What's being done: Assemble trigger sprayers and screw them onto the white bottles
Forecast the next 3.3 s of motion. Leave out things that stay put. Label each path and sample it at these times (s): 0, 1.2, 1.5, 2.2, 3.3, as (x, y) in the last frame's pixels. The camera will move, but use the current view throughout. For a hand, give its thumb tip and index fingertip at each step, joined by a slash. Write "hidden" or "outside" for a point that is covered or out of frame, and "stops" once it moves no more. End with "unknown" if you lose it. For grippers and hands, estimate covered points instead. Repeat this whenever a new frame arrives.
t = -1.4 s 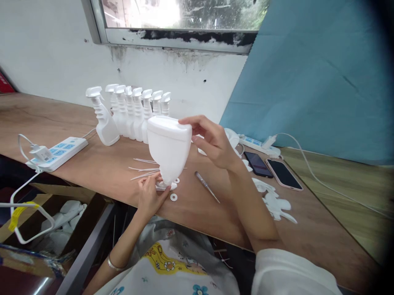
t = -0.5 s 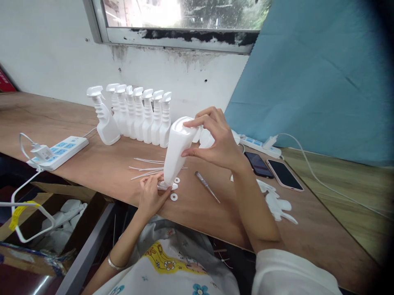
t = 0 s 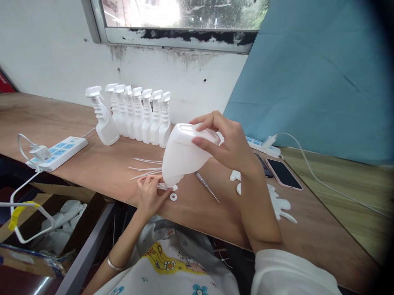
white plastic bottle: (187, 152) (187, 142) (189, 144) (187, 154) (185, 149)
white trigger sprayer: (165, 187) (127, 179) (124, 187) (137, 200) (127, 179)
left hand: (170, 187)/(164, 180) (141, 181)/(142, 169) (147, 181)/(139, 172) (157, 191)/(151, 179) (146, 176)/(145, 178)
right hand: (194, 141)/(195, 130) (211, 138)/(216, 97) (214, 130)/(212, 102) (209, 130)/(206, 127) (203, 143)/(204, 122)

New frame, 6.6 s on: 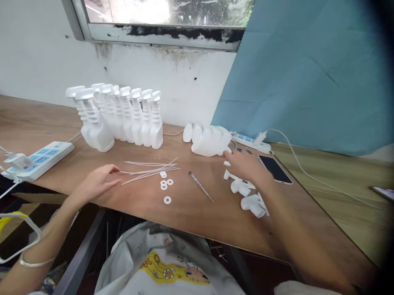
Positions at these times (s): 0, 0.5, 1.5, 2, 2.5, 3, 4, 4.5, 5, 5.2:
white trigger sprayer: (229, 170) (213, 169) (172, 188) (171, 193) (171, 195) (174, 198) stops
small white ring washer: (164, 187) (164, 187) (152, 190) (152, 193) (165, 195) (170, 193) stops
left hand: (121, 179)/(119, 174) (171, 198)/(168, 177) (158, 190)/(155, 188) (153, 195)/(153, 192) (167, 199)/(166, 191) (169, 205)/(172, 192) (170, 203)/(169, 201) (171, 202)/(170, 197) (171, 201)/(174, 195) (169, 202)/(171, 198)
right hand: (231, 167)/(227, 162) (212, 176)/(212, 170) (184, 195)/(172, 189) (180, 200)/(172, 195) (180, 201)/(174, 192) (179, 203)/(173, 197) (174, 204)/(170, 199) (176, 203)/(174, 192) stops

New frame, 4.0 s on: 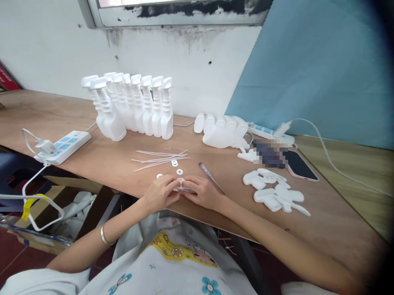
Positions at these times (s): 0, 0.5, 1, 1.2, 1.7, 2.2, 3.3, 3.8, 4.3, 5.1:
thin white dip tube: hidden hidden hidden hidden hidden (160, 160) (176, 141) (184, 141) (162, 152) (176, 153)
left hand: (180, 191)/(179, 189) (181, 190)/(179, 186) (181, 189)/(184, 184) (179, 189)/(181, 186) (183, 195)/(184, 186) (148, 159)/(148, 162) (186, 178)/(182, 177) (183, 178)/(181, 177) (181, 180)/(178, 182) (185, 180)/(181, 181)
right hand: (184, 192)/(180, 187) (185, 191)/(184, 180) (185, 190)/(185, 179) (184, 191)/(185, 179) (185, 191)/(185, 180) (184, 191)/(185, 180) (184, 192)/(182, 178) (184, 192)/(183, 179) (184, 193)/(181, 177) (184, 194)/(186, 176)

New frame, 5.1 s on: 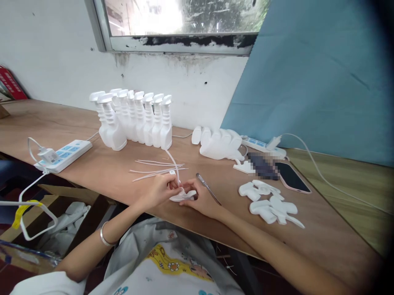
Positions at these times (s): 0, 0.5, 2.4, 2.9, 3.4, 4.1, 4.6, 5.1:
white trigger sprayer: (183, 195) (194, 183) (202, 183) (205, 179) (203, 177) (205, 178) stops
white plastic bottle: (196, 135) (196, 135) (125, 141) (99, 145) (151, 159) (160, 168) stops
thin white dip tube: (174, 163) (181, 158) (166, 161) (173, 152) (190, 171) hidden hidden hidden
left hand: (182, 189)/(178, 190) (172, 154)/(175, 147) (94, 133)/(100, 133) (61, 135)/(69, 145) (132, 142)/(134, 147) (141, 154)/(140, 157) stops
right hand: (181, 204)/(183, 186) (196, 182)/(196, 177) (203, 179)/(196, 176) (207, 174)/(202, 171) (198, 178)/(198, 173) (195, 180)/(199, 175) (192, 185)/(196, 181) (194, 179)/(199, 178)

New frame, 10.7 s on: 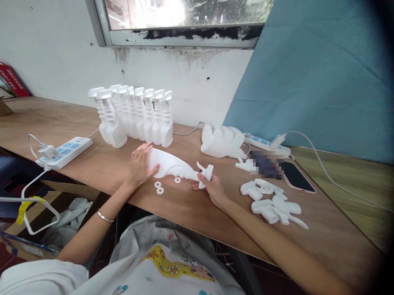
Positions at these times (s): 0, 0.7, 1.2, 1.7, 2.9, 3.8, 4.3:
white trigger sprayer: (205, 175) (201, 176) (121, 95) (116, 98) stops
white plastic bottle: (166, 165) (161, 164) (124, 136) (127, 135) (125, 132) stops
white trigger sprayer: (251, 190) (251, 190) (251, 190) (251, 190) (232, 181) (190, 161) (191, 153)
small white ring washer: hidden hidden (173, 170) (173, 170) (175, 167) (186, 155) (187, 151)
left hand: (159, 164)/(153, 148) (181, 174)/(190, 164) (131, 124)/(127, 117) (129, 133)/(116, 122) (179, 174)/(182, 173) (186, 157)/(183, 159) (188, 151)/(188, 151)
right hand: (198, 173)/(195, 176) (199, 176)/(194, 175) (203, 169)/(196, 175) (199, 173)/(194, 178) (239, 190)/(232, 182) (187, 164)/(188, 163) (189, 161)/(190, 153)

